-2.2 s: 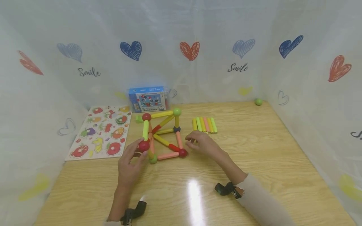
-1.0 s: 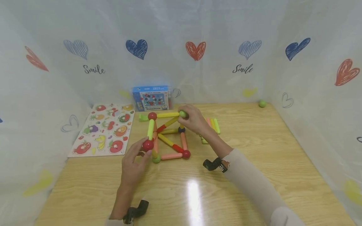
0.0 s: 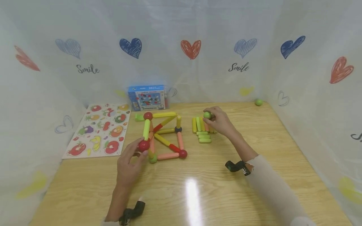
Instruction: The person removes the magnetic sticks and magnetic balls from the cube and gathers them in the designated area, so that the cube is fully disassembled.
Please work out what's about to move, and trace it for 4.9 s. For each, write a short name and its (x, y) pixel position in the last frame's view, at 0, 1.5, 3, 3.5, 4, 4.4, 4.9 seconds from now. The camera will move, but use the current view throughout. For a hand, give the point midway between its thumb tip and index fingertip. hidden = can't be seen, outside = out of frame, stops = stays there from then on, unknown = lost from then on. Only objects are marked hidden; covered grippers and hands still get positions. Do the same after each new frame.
yellow magnetic stick: (179, 121) (179, 121) (189, 132) (221, 121) (217, 125) stops
right hand: (203, 116) (189, 103) (190, 133) (222, 124) (219, 131) (201, 131) (172, 116)

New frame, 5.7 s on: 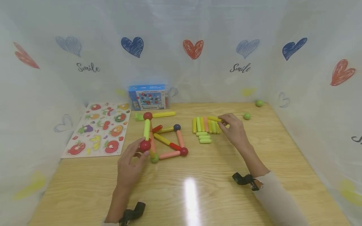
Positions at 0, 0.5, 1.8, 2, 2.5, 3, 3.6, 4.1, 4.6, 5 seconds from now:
green magnetic ball: (247, 116) (247, 116) (261, 116) (244, 113) (197, 107) (179, 104) (182, 106) (182, 105) (186, 99) (186, 99)
yellow magnetic stick: (215, 119) (223, 125) (219, 126) stops
right hand: (217, 122) (224, 130) (258, 118) (241, 114) (195, 108) (178, 104) (185, 107) (184, 107) (216, 105) (259, 101)

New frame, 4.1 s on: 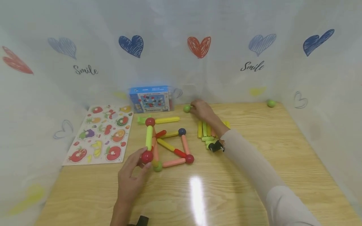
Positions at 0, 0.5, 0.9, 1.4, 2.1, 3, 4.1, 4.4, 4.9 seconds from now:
green magnetic ball: (187, 109) (191, 106) (191, 106) (191, 106) (191, 106) (191, 106) (187, 110) (185, 111) (186, 120)
green magnetic ball: (271, 104) (271, 104) (271, 102) (260, 103) (213, 108) (194, 117) (195, 108) stops
right hand: (189, 109) (224, 106) (272, 101) (261, 104) (212, 109) (192, 112) (189, 109) (188, 109) (191, 109)

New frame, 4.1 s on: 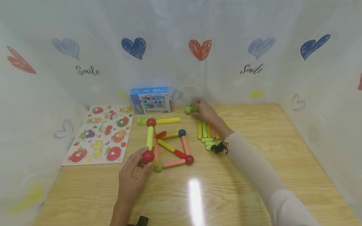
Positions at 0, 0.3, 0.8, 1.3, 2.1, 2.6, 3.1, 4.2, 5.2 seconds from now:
green magnetic ball: (188, 110) (186, 111) (196, 136) stops
yellow magnetic stick: (168, 121) (168, 121) (168, 121) (168, 121) (194, 121) (237, 124) (234, 132) stops
short red magnetic stick: (161, 134) (161, 134) (161, 134) (161, 134) (161, 134) (161, 134) (161, 134) (161, 138) (195, 136)
right hand: (190, 110) (188, 110) (192, 110) (191, 108) (194, 124) (239, 127) (234, 135) (160, 139) (197, 138)

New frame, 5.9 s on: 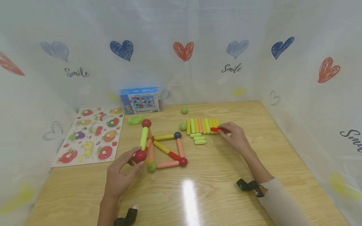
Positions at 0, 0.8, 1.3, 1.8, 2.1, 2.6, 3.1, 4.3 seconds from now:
short red magnetic stick: (216, 129) (190, 157) (198, 150) (200, 146) stops
red magnetic ball: (147, 124) (147, 124) (147, 124) (147, 124) (147, 124) (147, 124) (146, 123) (190, 104)
right hand: (217, 132) (201, 153) (198, 152) (197, 151) (181, 165) (153, 127) (144, 125) (188, 105)

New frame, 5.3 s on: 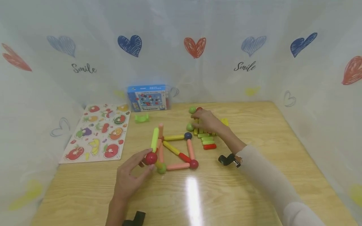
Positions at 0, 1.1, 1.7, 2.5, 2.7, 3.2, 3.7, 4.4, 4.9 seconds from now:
green magnetic ball: (190, 127) (207, 110) stops
lime green magnetic stick: (154, 139) (154, 139) (154, 139) (154, 139) (157, 139) (194, 117) (237, 123) (234, 125) (234, 125)
right hand: (190, 121) (207, 110) (207, 109) (152, 130) (155, 130) (198, 119) (238, 124) (209, 128) (158, 128)

